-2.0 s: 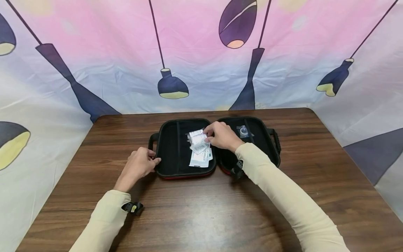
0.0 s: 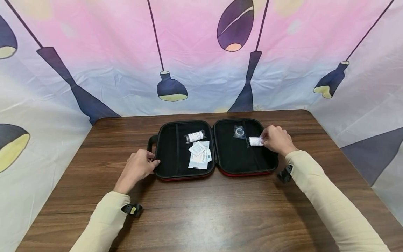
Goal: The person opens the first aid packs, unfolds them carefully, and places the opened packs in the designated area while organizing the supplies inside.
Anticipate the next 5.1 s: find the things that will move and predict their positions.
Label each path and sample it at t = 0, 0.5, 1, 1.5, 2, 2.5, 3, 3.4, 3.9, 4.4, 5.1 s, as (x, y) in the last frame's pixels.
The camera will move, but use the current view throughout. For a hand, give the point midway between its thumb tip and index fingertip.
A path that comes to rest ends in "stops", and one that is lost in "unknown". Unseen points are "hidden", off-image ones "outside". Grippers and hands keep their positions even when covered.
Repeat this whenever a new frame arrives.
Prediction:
wrapped white gauze roll: (256, 141) (247, 142) (243, 142) stops
wrapped white gauze roll: (196, 137) (196, 137) (196, 137) (196, 137) (196, 137) (196, 137) (194, 137) (193, 137) (193, 137) (199, 134) (238, 134)
right hand: (258, 140) (250, 139) (248, 142) (249, 138) (228, 132) (202, 132) (193, 133) (193, 135) (193, 136) (200, 133) (242, 133)

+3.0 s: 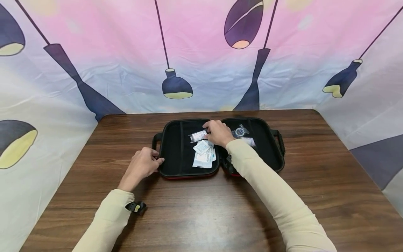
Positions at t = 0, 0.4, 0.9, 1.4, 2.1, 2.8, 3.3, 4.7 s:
wrapped white gauze roll: (199, 136) (198, 136) (198, 136) (204, 133) (243, 133) (271, 145) (266, 152) (249, 150)
right hand: (198, 131) (198, 133) (198, 134) (205, 132) (248, 132) (277, 145) (267, 152) (263, 147)

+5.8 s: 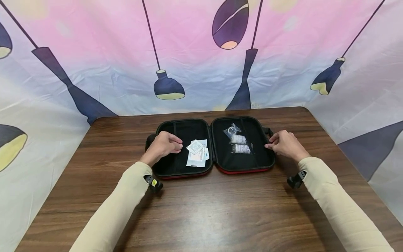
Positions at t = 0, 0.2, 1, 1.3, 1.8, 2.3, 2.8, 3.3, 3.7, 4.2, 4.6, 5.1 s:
small white square packet: (195, 147) (195, 147) (197, 148) (197, 145) (183, 138) (165, 134) (165, 135) (174, 137) (179, 137) stops
left hand: (176, 146) (179, 146) (184, 150) (183, 146) (172, 136) (152, 132) (152, 133) (161, 135) (166, 136) (166, 136) (179, 142) (187, 144)

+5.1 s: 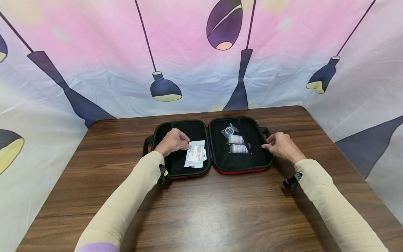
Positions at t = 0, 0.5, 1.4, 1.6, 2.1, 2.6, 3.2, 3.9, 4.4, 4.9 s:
large white dressing packet: (195, 154) (197, 156) (194, 154) (186, 149) (161, 145) (161, 148) (173, 149) (175, 151) (175, 153) (176, 156)
left hand: (185, 145) (185, 148) (184, 141) (175, 136) (148, 133) (149, 136) (161, 139) (163, 139) (169, 144) (184, 150)

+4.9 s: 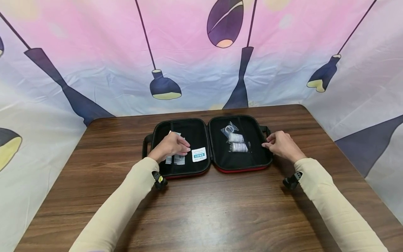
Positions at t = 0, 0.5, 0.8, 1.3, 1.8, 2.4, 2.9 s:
small wipe packet with blue label: (199, 155) (199, 155) (200, 156) (192, 149) (165, 147) (165, 153) (175, 154)
left hand: (184, 149) (190, 153) (190, 154) (181, 144) (153, 143) (154, 147) (164, 148)

